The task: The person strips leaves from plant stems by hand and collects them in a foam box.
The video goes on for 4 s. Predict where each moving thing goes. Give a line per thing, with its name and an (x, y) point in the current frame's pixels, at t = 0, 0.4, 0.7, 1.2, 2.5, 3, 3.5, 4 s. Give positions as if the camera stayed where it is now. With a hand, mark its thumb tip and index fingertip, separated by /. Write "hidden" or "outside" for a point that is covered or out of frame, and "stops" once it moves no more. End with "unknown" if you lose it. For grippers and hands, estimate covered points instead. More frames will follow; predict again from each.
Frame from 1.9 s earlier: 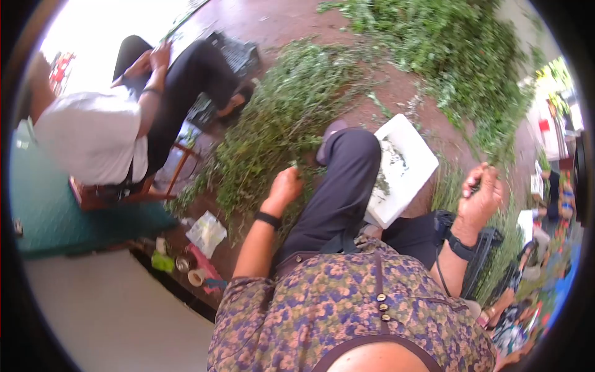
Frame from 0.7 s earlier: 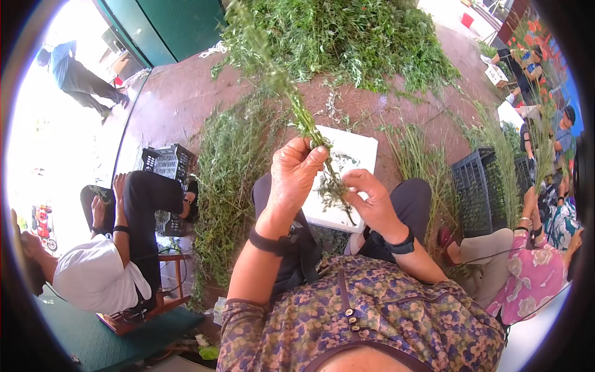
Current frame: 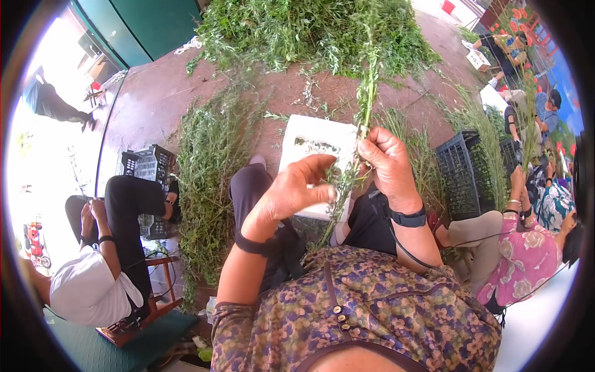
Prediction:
long leafy plant stem: (364, 126) (374, 127) (351, 114) (330, 118) (352, 140) (372, 141) (365, 136) (367, 149)
left hand: (338, 189)/(333, 161) (346, 197)/(351, 165) (330, 185)/(332, 168) (332, 183)/(320, 155) (296, 164)/(301, 175) (253, 160)/(257, 175) (315, 178)/(322, 183) (289, 182)/(288, 190)
right hand: (362, 142)/(360, 145) (362, 143)/(359, 141) (344, 142)/(344, 140) (326, 140)/(330, 143) (358, 125)/(355, 132) (382, 129)/(379, 134) (372, 123)/(368, 132) (383, 128)/(381, 135)

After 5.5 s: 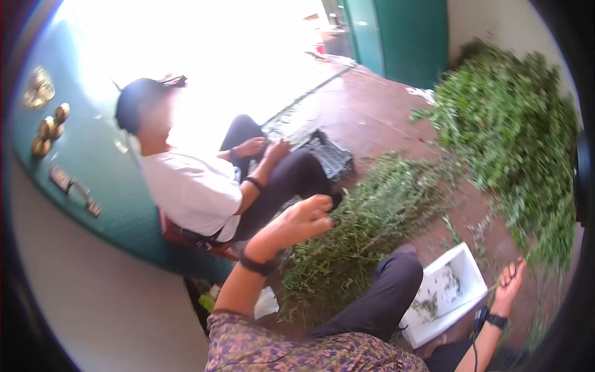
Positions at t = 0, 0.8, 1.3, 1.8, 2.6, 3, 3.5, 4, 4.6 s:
long leafy plant stem: (521, 262) (512, 244) (512, 248) (514, 237) (497, 227) (500, 223) (503, 229) (510, 234) (521, 246)
left hand: (329, 223)/(328, 202) (483, 239)/(482, 239) (500, 259)/(501, 253) (505, 263)/(506, 259) (498, 242)/(499, 243) (501, 248)/(501, 245) (502, 255)/(501, 253) (502, 254)/(499, 253) (494, 266)/(491, 269)
right hand: (524, 263)/(520, 259) (508, 256)/(506, 259) (510, 264)/(504, 269) (511, 266)/(508, 269) (496, 272)/(495, 271) (494, 270)/(491, 268) (494, 274)/(490, 274) (497, 273)/(496, 275) (508, 268)/(506, 269)

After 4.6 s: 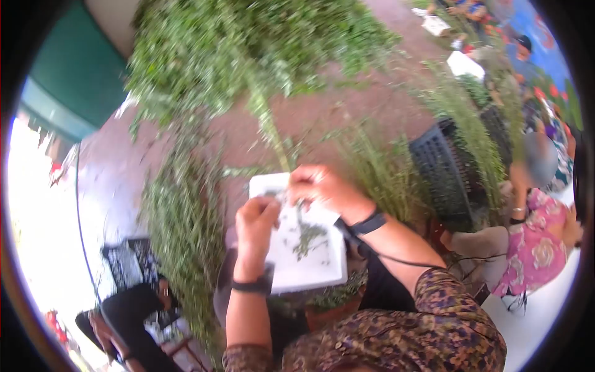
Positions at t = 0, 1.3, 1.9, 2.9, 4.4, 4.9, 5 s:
long leafy plant stem: (277, 144) (245, 159) (283, 144) (233, 174) (275, 153) (271, 150) (260, 162)
left hand: (275, 204)/(276, 210) (260, 200)/(261, 205) (280, 224)/(281, 217) (259, 203)/(259, 198) (262, 199)/(261, 203) (280, 223)/(271, 208) (277, 212)/(267, 197)
right hand: (290, 190)/(290, 192) (279, 219)/(281, 219) (289, 187)/(288, 189) (285, 230)/(286, 234) (286, 199)/(285, 204) (291, 206)/(289, 208) (291, 216)/(288, 216)

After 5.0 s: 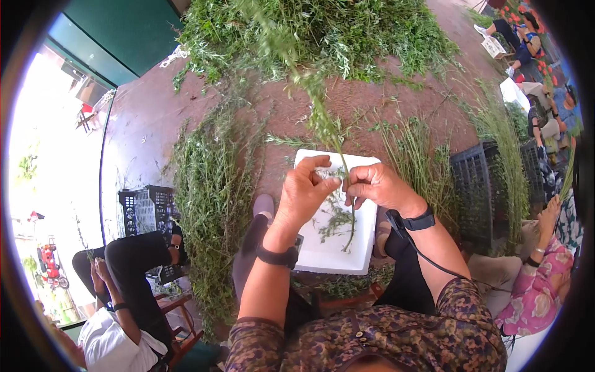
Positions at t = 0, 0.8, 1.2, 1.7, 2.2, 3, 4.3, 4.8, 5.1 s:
long leafy plant stem: (330, 130) (342, 122) (298, 140) (295, 138) (287, 139) (295, 133) (354, 135) (359, 130) (362, 140)
left hand: (335, 185)/(326, 168) (334, 199)/(336, 195) (327, 165)/(318, 150) (315, 163)/(315, 164) (320, 166)/(317, 153) (312, 161)/(308, 156) (326, 194)/(324, 186) (322, 187)/(322, 183) (327, 206)/(327, 198)
right hand: (349, 192)/(345, 192) (353, 184)/(350, 185) (347, 212)/(346, 211) (342, 208)/(342, 207) (344, 215)/(345, 215) (342, 219)/(344, 220) (344, 170)/(345, 168) (353, 170)/(353, 172) (357, 174)/(357, 174)

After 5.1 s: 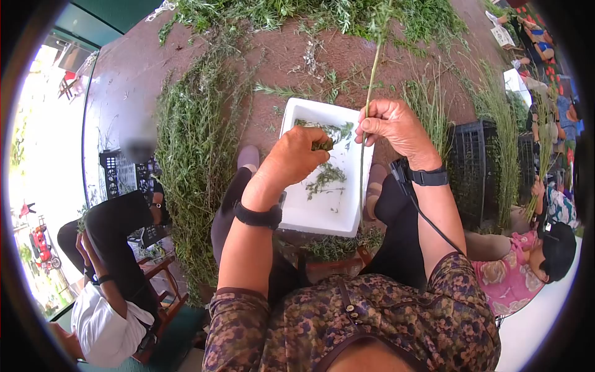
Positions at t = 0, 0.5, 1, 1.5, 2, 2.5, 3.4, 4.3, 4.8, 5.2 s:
long leafy plant stem: (371, 86) (314, 72) (303, 82) (314, 97) (318, 90) (318, 88) (327, 64) (323, 60) (309, 61) (326, 62)
left hand: (324, 157)/(323, 148) (328, 114)/(325, 111) (321, 115)/(318, 100) (321, 118)/(314, 121) (319, 119)/(315, 122) (310, 119)/(315, 115) (330, 110)/(325, 115) (333, 114)/(326, 101) (321, 102)/(312, 99) (329, 110)/(322, 111)
right hand: (362, 122)/(361, 123) (336, 168)/(338, 167) (337, 159)/(337, 161) (329, 155)/(331, 151) (326, 156)/(331, 152) (328, 153)/(330, 157) (335, 151)/(336, 150) (334, 160)/(340, 158) (329, 162)/(334, 160) (329, 146)/(335, 148)

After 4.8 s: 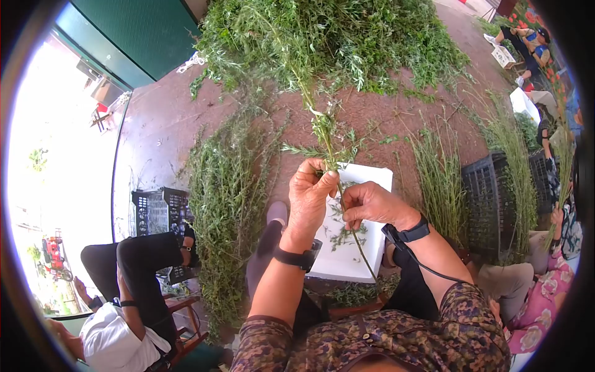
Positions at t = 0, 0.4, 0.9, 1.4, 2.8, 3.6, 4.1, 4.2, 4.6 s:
long leafy plant stem: (325, 138) (338, 137) (388, 133) (404, 135) (317, 155) (308, 134) (351, 121) (353, 124) (359, 128)
left hand: (335, 171)/(329, 169) (342, 177)/(337, 178) (334, 189)/(332, 189) (342, 207)/(343, 195) (346, 168)/(346, 169) (331, 164)/(326, 164) (344, 170)/(341, 175) (334, 168)/(333, 172) (324, 169)/(321, 161)
right hand: (344, 217)/(348, 216) (343, 205)/(348, 206) (376, 162)/(374, 163) (396, 149)/(386, 146) (368, 177)/(368, 175) (345, 176)/(343, 184) (355, 163)/(353, 167) (359, 160)/(357, 165) (364, 157)/(360, 161)

